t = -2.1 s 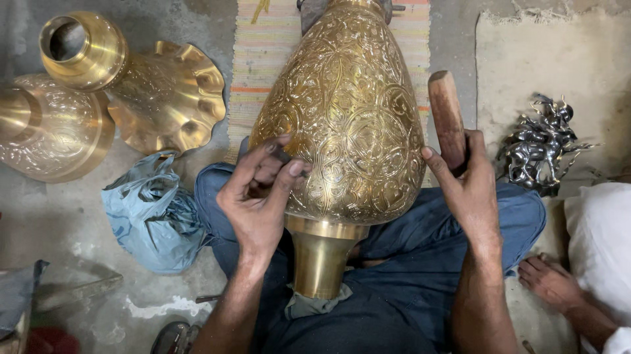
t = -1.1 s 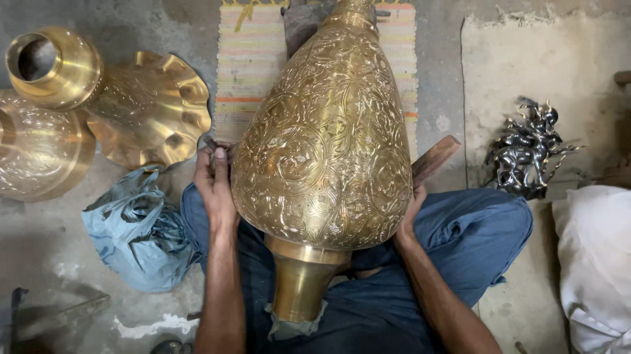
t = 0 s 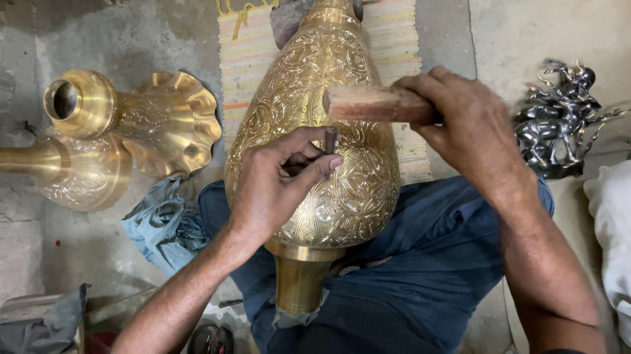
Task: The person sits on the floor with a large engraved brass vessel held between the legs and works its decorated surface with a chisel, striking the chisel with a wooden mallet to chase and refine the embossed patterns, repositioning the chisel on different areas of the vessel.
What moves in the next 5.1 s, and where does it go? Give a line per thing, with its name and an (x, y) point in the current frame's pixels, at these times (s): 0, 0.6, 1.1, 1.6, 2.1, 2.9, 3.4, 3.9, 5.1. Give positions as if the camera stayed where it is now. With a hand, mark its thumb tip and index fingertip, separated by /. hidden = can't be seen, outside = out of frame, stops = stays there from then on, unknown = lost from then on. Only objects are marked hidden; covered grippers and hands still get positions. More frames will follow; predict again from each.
wooden mallet stick: (394, 105) (406, 114) (412, 110) (414, 102) (411, 134) (415, 118) (410, 137) (397, 129) (386, 85)
small metal chisel: (330, 141) (335, 147) (336, 155) (333, 155) (333, 159) (334, 156) (329, 166) (313, 168) (304, 170)
left hand: (336, 166)/(334, 137) (336, 169)/(330, 143) (338, 177)/(334, 149) (335, 178)/(328, 151) (335, 177)/(332, 148) (335, 178)/(331, 151) (334, 179)/(329, 154) (321, 177)/(305, 161) (318, 178)/(298, 166)
right hand: (407, 122)/(404, 87) (416, 126)/(425, 98) (412, 137)/(421, 118) (417, 136)/(428, 112) (415, 145)/(424, 121) (420, 143)/(431, 119) (418, 148)/(426, 121) (393, 138)/(388, 108) (393, 98)/(378, 53)

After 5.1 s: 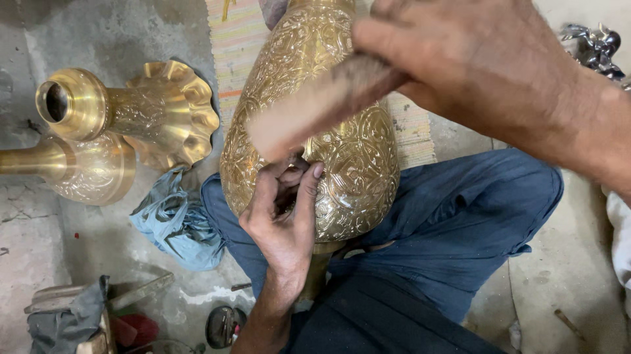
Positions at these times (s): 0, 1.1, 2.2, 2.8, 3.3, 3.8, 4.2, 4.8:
wooden mallet stick: (380, 74) (398, 85) (410, 92) (395, 62) (401, 108) (406, 80) (366, 67) (416, 101)
small metal chisel: (301, 163) (303, 168) (307, 170) (309, 163) (298, 179) (304, 178) (304, 181) (305, 184)
left hand: (316, 171)/(294, 160) (317, 173)/(296, 156) (318, 172)/(301, 155) (319, 175)/(302, 153) (310, 182)/(291, 169) (320, 182)/(297, 172) (316, 184)/(295, 176) (317, 183)/(298, 180)
right hand: (388, 86)/(369, 40) (408, 76)/(403, 50) (399, 103)/(402, 77) (398, 99)/(410, 65) (399, 121)/(391, 92) (405, 76)/(400, 56) (372, 113)/(366, 63) (417, 85)/(395, 68)

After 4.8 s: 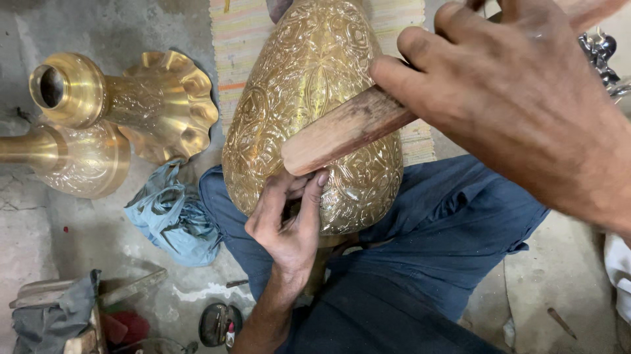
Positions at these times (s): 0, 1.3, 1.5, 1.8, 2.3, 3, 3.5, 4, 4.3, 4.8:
wooden mallet stick: (424, 93) (396, 97) (400, 102) (404, 104) (436, 101) (420, 119) (423, 120) (428, 122) (423, 122) (421, 120)
left hand: (319, 177)/(300, 173) (320, 179)/(304, 169) (321, 180)/(303, 165) (325, 181)/(307, 165) (327, 179)/(309, 163) (327, 182)/(313, 164) (329, 180)/(317, 166) (330, 179)/(318, 163) (330, 182)/(320, 161) (332, 184)/(323, 162)
right hand: (425, 78)/(404, 59) (418, 116)/(410, 78) (413, 118)/(415, 80) (416, 119)/(412, 81) (427, 118)/(430, 83) (417, 134)/(422, 97) (422, 132)/(422, 105) (423, 133)/(426, 110) (416, 133)/(421, 105) (422, 133)/(431, 110)

